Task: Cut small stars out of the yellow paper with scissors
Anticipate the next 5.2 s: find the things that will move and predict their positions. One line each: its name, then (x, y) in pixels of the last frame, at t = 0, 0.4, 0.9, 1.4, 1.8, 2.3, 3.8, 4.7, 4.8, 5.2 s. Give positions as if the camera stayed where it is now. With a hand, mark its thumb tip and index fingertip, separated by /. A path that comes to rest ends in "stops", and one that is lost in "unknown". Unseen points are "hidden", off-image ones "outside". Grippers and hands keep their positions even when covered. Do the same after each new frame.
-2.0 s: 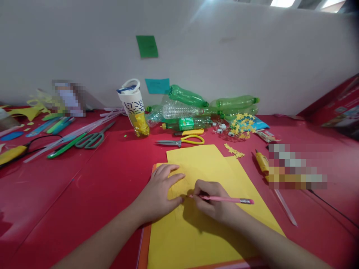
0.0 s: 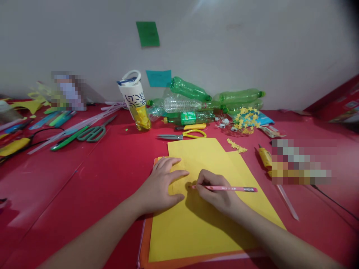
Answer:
pink pencil: (224, 188) (227, 187) (225, 189) (222, 192) (225, 191) (228, 189) (225, 192) (216, 192) (209, 196) (221, 215)
yellow paper sheet with pencilled stars: (201, 171) (201, 171) (201, 171) (201, 171) (201, 171) (201, 171) (201, 171) (201, 172) (201, 173) (206, 191)
right hand: (199, 187)/(203, 190) (203, 192)/(207, 192) (202, 194)/(205, 194) (197, 192)/(199, 195) (200, 191)/(201, 194) (203, 189)/(206, 191) (200, 195)/(202, 198) (197, 186)/(193, 173) (194, 202)/(191, 177) (196, 197)/(197, 192)

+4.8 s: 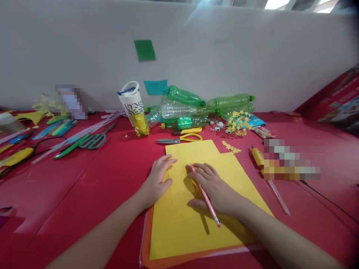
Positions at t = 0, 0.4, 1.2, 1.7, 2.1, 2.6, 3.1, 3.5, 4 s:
pink pencil: (205, 195) (216, 212) (219, 173) (219, 175) (219, 175) (218, 173) stops
yellow paper sheet with pencilled stars: (198, 174) (203, 192) (205, 202) stops
left hand: (169, 178)/(178, 162) (165, 172)/(173, 160) (177, 182)/(184, 170) (180, 187)/(184, 173) (177, 185)/(189, 185) (174, 178)/(185, 180) (175, 180)/(187, 182) (175, 180)/(188, 181) (175, 181)/(188, 178)
right hand: (191, 202)/(188, 178) (193, 197)/(194, 192) (199, 173)/(197, 172) (198, 175)/(201, 177) (199, 177)/(199, 177) (197, 176)/(199, 179) (196, 176)/(200, 179) (197, 172)/(200, 175) (198, 171)/(202, 176)

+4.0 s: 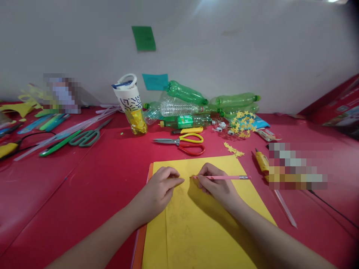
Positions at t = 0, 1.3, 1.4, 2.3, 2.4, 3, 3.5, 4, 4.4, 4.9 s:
pink pencil: (221, 177) (219, 180) (217, 180) (224, 178) (223, 179) (221, 184) (229, 172) (223, 182) stops
left hand: (173, 186)/(187, 183) (172, 185)/(187, 181) (172, 185)/(187, 181) (172, 184)/(187, 181) (172, 184)/(187, 181) (173, 185)/(187, 181) (180, 193)/(187, 180) stops
right hand: (198, 176)/(202, 181) (195, 179)/(198, 183) (195, 179)/(197, 184) (200, 177)/(205, 182) (200, 177)/(204, 182) (197, 182)/(200, 187) (206, 168)/(208, 177) (201, 185)/(201, 186) (199, 186)/(201, 188) (199, 180)/(202, 184)

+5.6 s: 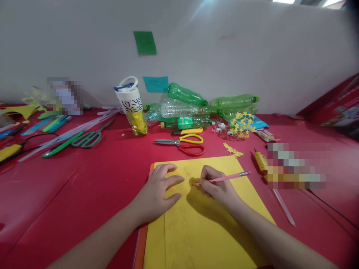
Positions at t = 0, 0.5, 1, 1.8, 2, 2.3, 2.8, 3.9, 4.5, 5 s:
pink pencil: (222, 179) (222, 179) (220, 182) (223, 181) (223, 180) (222, 183) stops
right hand: (202, 183)/(205, 185) (202, 184)/(206, 185) (198, 183)/(200, 186) (201, 181)/(205, 184) (201, 181)/(206, 184) (201, 183)/(204, 186) (199, 187)/(202, 191) (200, 190)/(201, 191) (199, 189)/(201, 192) (198, 183)/(201, 187)

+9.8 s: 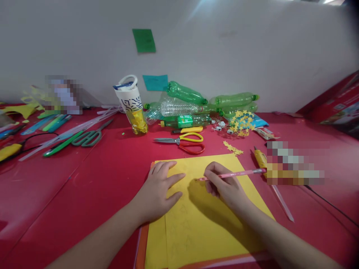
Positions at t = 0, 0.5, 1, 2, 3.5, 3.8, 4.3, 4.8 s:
pink pencil: (232, 175) (222, 185) (220, 185) (221, 182) (222, 188) (223, 186) (222, 192) (220, 193)
yellow paper sheet with pencilled stars: (204, 203) (201, 195) stops
right hand: (206, 171)/(208, 178) (199, 190)/(200, 191) (197, 190)/(200, 192) (201, 188)/(203, 189) (197, 187)/(201, 190) (199, 186)/(203, 189) (197, 192)/(200, 194) (196, 193)/(199, 196)

